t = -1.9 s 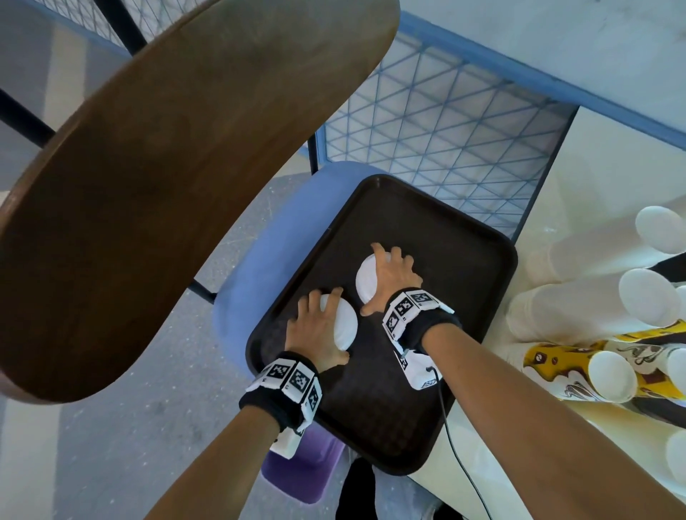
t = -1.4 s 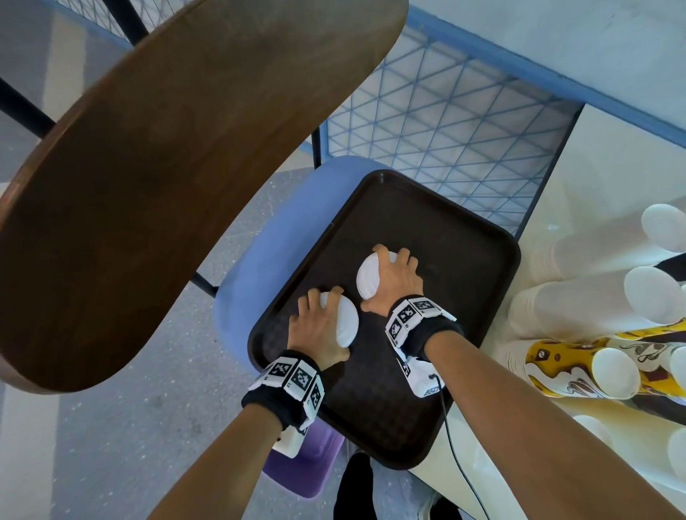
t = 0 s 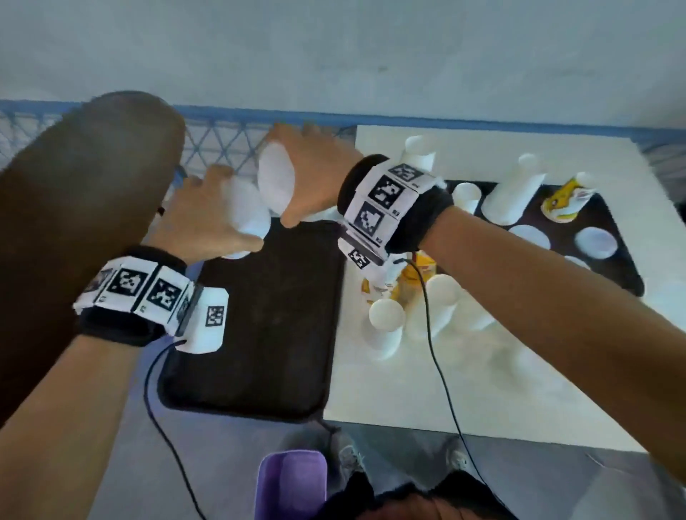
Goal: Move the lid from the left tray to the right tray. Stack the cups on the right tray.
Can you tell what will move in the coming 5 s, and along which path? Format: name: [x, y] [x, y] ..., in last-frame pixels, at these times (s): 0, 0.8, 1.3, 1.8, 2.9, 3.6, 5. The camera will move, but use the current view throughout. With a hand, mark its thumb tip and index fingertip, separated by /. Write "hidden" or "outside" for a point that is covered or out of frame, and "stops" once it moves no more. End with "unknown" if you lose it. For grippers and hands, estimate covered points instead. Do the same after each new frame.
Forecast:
stack of translucent white lids: [245, 218] outside [683, 342] [662, 338] [643, 340] stops
stack of translucent white lids: [277, 178] outside outside outside hidden outside outside
stack of white cups: [434, 305] [434, 305] [434, 305] [434, 305] [434, 305] [434, 305] [430, 323]
left hand: [272, 242]/[235, 187] outside [680, 374]/[665, 317] [663, 370]/[645, 314] [672, 325]/[650, 284] [465, 299]/[437, 268] [452, 339]/[415, 313]
right hand: [286, 222]/[276, 134] outside outside outside/[682, 318] [663, 302]/[656, 278] [486, 309]/[496, 263] [462, 319]/[481, 287]

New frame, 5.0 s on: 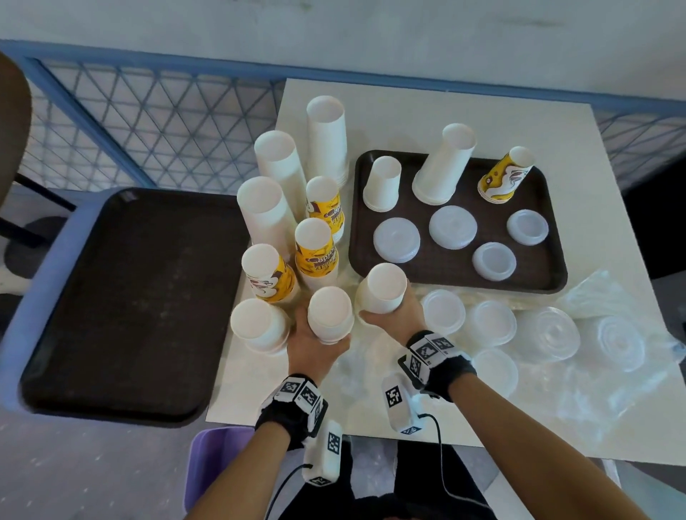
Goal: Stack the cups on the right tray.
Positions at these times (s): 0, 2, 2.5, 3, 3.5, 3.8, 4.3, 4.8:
short stack of white cups: [383, 291] [395, 116] stops
stack of white cups: [330, 315] hidden [388, 168] stops
stack of white cups: [260, 326] [260, 326] [263, 326] [265, 325] [266, 327] [271, 338] [444, 240] [539, 75]
stack of yellow printed cups: [315, 253] [315, 253] [315, 253] [317, 248] [323, 251] [351, 259] [559, 220] outside
right hand: [360, 313]/[388, 276] [379, 138]/[400, 110] [375, 241]/[382, 214] [300, 279]/[329, 243] [304, 276]/[332, 242] [326, 287]/[356, 253] [506, 245]/[530, 217] [622, 226]/[634, 210]

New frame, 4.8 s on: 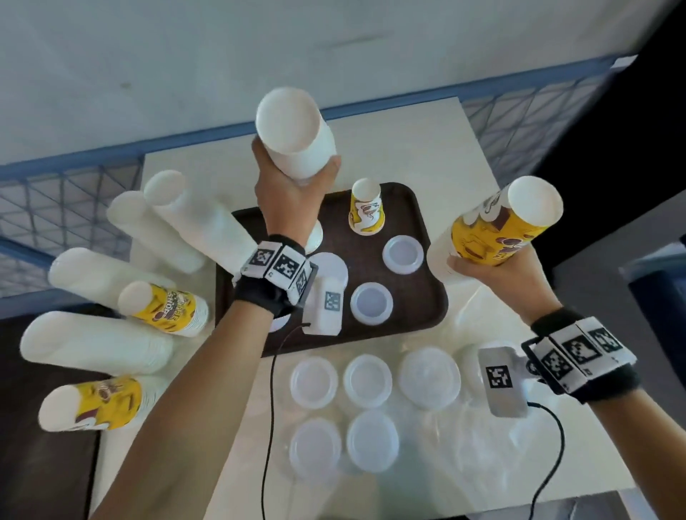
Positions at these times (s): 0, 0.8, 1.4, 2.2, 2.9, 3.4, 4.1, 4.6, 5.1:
stack of white cups: [296, 134] [76, 113] [153, 172] [146, 171] stops
stack of yellow printed cups: [495, 229] [383, 196] [405, 149] [372, 185] [370, 196] [370, 196] [370, 196] [370, 196] hidden
stack of yellow printed cups: [102, 404] [102, 404] [102, 404] [102, 404] [109, 401] [111, 398] [241, 273] [368, 122] [363, 151]
stack of yellow printed cups: [164, 308] [164, 308] [164, 308] [164, 308] [177, 298] [184, 299] [389, 233] [521, 93] [394, 28]
left hand: [337, 160]/[277, 135] [145, 139]/[76, 121] [207, 191]/[145, 178] [146, 433]/[115, 430] [155, 399]/[109, 395] [156, 394]/[112, 391] [290, 294]/[267, 245] [397, 156]/[362, 127] [318, 264]/[303, 247]
right hand: [444, 262]/[464, 234] [347, 241]/[359, 201] [354, 191]/[379, 163] [341, 240]/[375, 213] [163, 333]/[190, 287] [163, 333]/[185, 292] [338, 273]/[365, 237] [452, 145]/[471, 114] [346, 79]/[372, 49]

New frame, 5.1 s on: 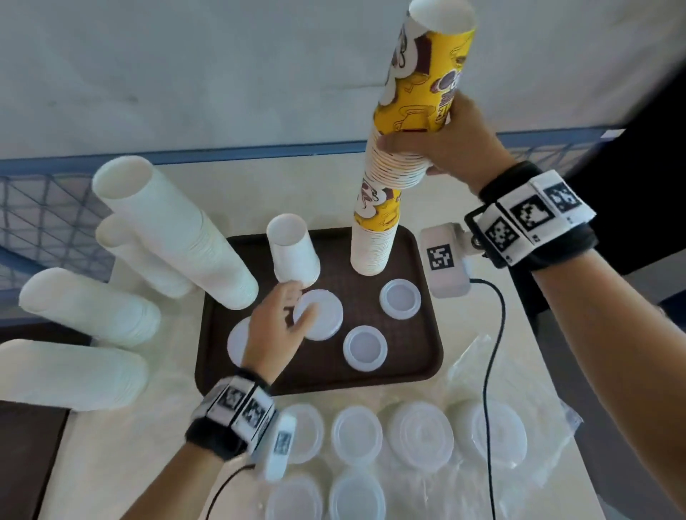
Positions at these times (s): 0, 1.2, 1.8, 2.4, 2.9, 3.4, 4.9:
stack of yellow printed cups: [418, 91] [384, 177] stops
stack of large white cups: [71, 375] [68, 369] [83, 364] [9, 408] [253, 236] [282, 229] hidden
stack of large white cups: [89, 307] [89, 307] [94, 292] [134, 341] [382, 299] [381, 178] [282, 201]
left hand: [316, 309]/[302, 289] [117, 382]/[56, 370] [123, 376]/[68, 373] [62, 420]/[51, 389] [291, 286]/[249, 240] [302, 246]/[248, 215] unknown
right hand: [371, 139]/[396, 109] [98, 334]/[131, 287] [93, 336]/[127, 289] [131, 395]/[149, 331] [333, 363]/[370, 296] [315, 256]/[359, 191] unknown

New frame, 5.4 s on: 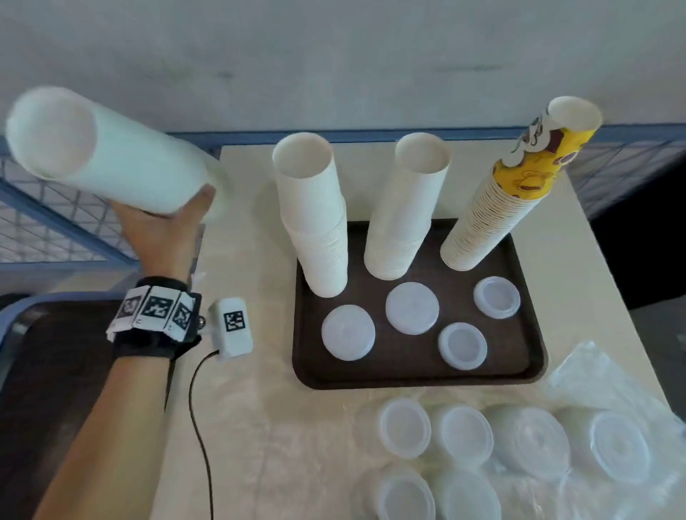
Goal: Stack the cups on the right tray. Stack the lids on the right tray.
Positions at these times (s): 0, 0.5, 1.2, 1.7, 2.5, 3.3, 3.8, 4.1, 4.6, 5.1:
stack of translucent white lids: [532, 442] [532, 442] [532, 442] [532, 442] [545, 449] [535, 442] [540, 442] [546, 440] [525, 369] [354, 331]
stack of translucent white lids: [612, 445] [612, 445] [612, 445] [612, 445] [595, 439] [589, 437] [617, 441] [634, 442] [638, 421] [507, 336]

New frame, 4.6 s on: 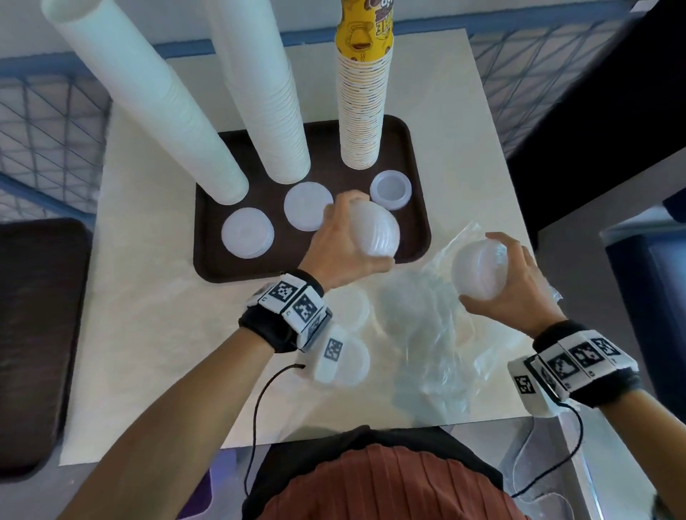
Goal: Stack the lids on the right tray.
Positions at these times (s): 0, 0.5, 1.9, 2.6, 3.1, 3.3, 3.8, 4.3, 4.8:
stack of translucent white lids: [372, 229] [244, 226] [302, 197] [311, 197] [309, 199] [310, 200] [309, 198] [305, 197] [287, 198]
stack of translucent white lids: [479, 269] [366, 208] [371, 203] [388, 204] [390, 204] [394, 207] [394, 206] [394, 211] [328, 200]
left hand: [391, 261]/[364, 198] [254, 254]/[228, 206] [307, 233]/[298, 177] [319, 233]/[316, 181] [322, 230]/[312, 184] [323, 235]/[315, 186] [330, 230]/[314, 173] [323, 224]/[311, 178] [227, 257]/[214, 235]
right hand: [461, 300]/[488, 236] [360, 241]/[363, 175] [363, 238]/[371, 172] [378, 236]/[391, 171] [379, 238]/[391, 171] [383, 241]/[396, 174] [383, 239]/[395, 172] [384, 245]/[395, 178] [322, 237]/[321, 165]

